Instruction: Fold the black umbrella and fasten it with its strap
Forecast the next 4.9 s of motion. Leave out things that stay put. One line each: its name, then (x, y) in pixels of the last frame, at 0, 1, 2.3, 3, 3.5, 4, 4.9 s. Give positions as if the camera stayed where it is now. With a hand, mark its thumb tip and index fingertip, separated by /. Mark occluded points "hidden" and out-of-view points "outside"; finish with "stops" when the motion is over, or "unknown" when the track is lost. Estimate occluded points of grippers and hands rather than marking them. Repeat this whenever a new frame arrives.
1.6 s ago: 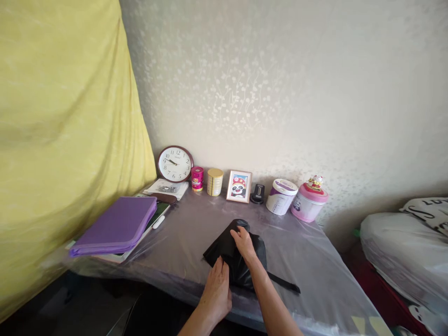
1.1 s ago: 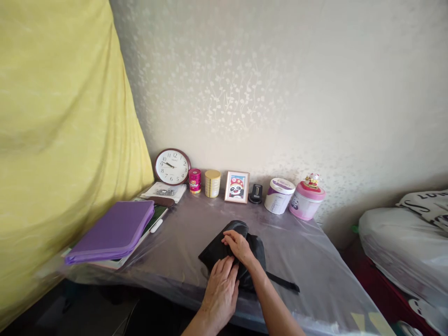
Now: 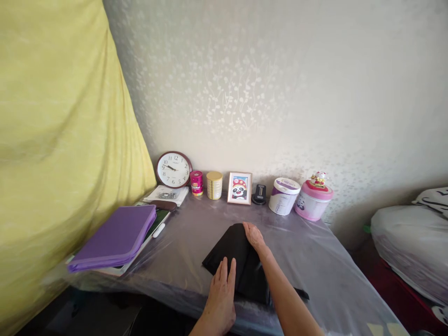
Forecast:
black folding umbrella: (238, 260) (238, 261) (235, 258) (233, 259) (233, 259) (233, 258) (261, 264)
left hand: (224, 308)/(233, 262) (223, 291)/(229, 255) (224, 298)/(227, 265) (229, 300)/(238, 264) (218, 304)/(230, 263) (218, 296)/(228, 258) (226, 286)/(229, 256)
right hand: (246, 224)/(242, 224) (270, 249)/(266, 256) unknown

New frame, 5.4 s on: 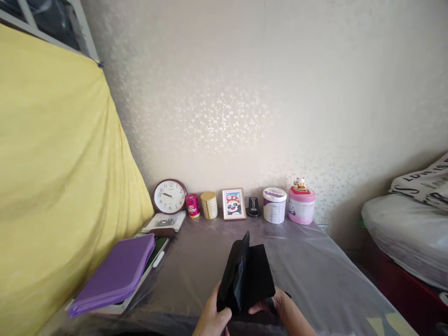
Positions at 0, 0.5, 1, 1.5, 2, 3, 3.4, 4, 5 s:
left hand: (231, 308)/(225, 279) (232, 316)/(224, 279) (234, 321)/(225, 282) (234, 322)/(228, 287) (232, 318)/(229, 287) (229, 322)/(235, 283) (229, 335)/(234, 282) (229, 335)/(233, 284) (227, 324)/(224, 283)
right hand: (249, 273)/(248, 269) (274, 262)/(270, 265) (253, 256)/(256, 262) (227, 253)/(229, 249) (223, 255)/(222, 260) (233, 243)/(231, 248) (267, 246)/(266, 245) (257, 269)/(258, 264) (225, 257)/(225, 254)

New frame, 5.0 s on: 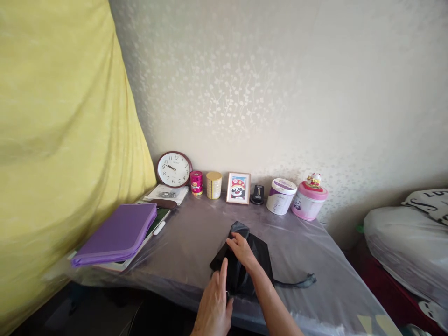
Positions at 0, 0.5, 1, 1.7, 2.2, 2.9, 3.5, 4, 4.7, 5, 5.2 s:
left hand: (224, 299)/(225, 263) (224, 294)/(226, 265) (225, 292)/(223, 261) (227, 290)/(222, 261) (227, 289)/(222, 260) (226, 290)/(221, 265) (228, 287)/(225, 270) (225, 293)/(230, 265) (221, 290)/(227, 261) stops
right hand: (227, 239)/(227, 235) (226, 254)/(219, 254) (230, 237)/(225, 240) (265, 237)/(262, 237) (265, 253)/(263, 256) (232, 236)/(232, 238) (226, 238)/(223, 246) (224, 255)/(218, 255) (237, 225)/(233, 229) (266, 237)/(262, 238) (268, 247)/(264, 249)

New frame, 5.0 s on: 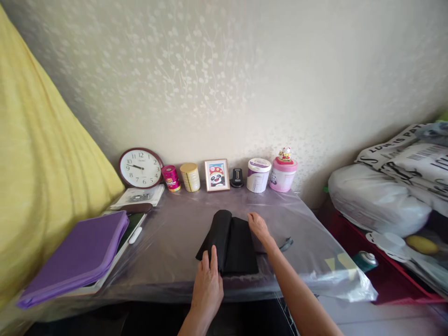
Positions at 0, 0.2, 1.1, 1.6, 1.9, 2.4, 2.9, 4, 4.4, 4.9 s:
left hand: (211, 274)/(213, 248) (212, 273)/(213, 248) (212, 275)/(214, 253) (212, 275)/(211, 251) (216, 270)/(216, 253) (218, 269)/(217, 247) (214, 283)/(215, 247) (212, 280)/(214, 246) (213, 280)/(215, 247) (218, 283)/(217, 252)
right hand: (248, 216)/(245, 217) (251, 224)/(248, 227) (218, 219)/(219, 214) (211, 225)/(211, 217) (210, 228)/(209, 217) (211, 238)/(203, 239) (215, 218)/(211, 219) unknown

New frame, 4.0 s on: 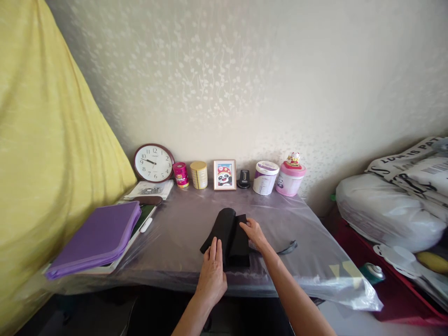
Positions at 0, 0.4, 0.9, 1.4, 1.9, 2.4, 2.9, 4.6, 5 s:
left hand: (217, 273)/(220, 241) (217, 274)/(220, 242) (222, 277)/(222, 248) (227, 277)/(223, 246) (228, 271)/(225, 247) (220, 276)/(224, 278) (227, 290)/(219, 272) unknown

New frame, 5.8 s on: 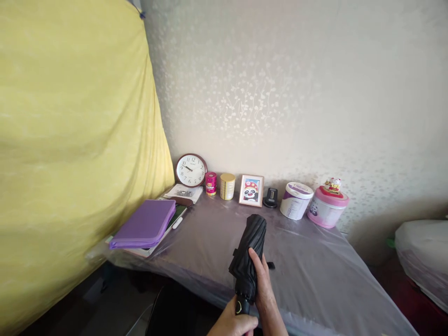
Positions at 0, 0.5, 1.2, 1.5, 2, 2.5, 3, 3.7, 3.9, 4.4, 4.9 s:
black folding umbrella: (249, 259) (250, 262) (249, 264) (250, 266) (248, 267) (249, 269) (249, 269) (248, 262) (244, 260) stops
left hand: (256, 321)/(256, 315) (249, 319)/(243, 289) (252, 320)/(249, 288) (238, 321)/(232, 280) (244, 320)/(234, 280) (247, 328)/(242, 284) (247, 318)/(239, 277) (239, 292)/(233, 257) (234, 291)/(233, 256) (233, 290)/(235, 259) (233, 290)/(239, 265)
right hand: (253, 250)/(250, 245) (250, 252)/(248, 250) (253, 253)/(248, 254) (248, 254)/(248, 251) (246, 254)/(249, 252) (251, 255)/(249, 254) (251, 255)/(245, 255) (245, 252)/(251, 252) (245, 254)/(253, 248) (245, 264)/(240, 260) (247, 262)/(245, 261)

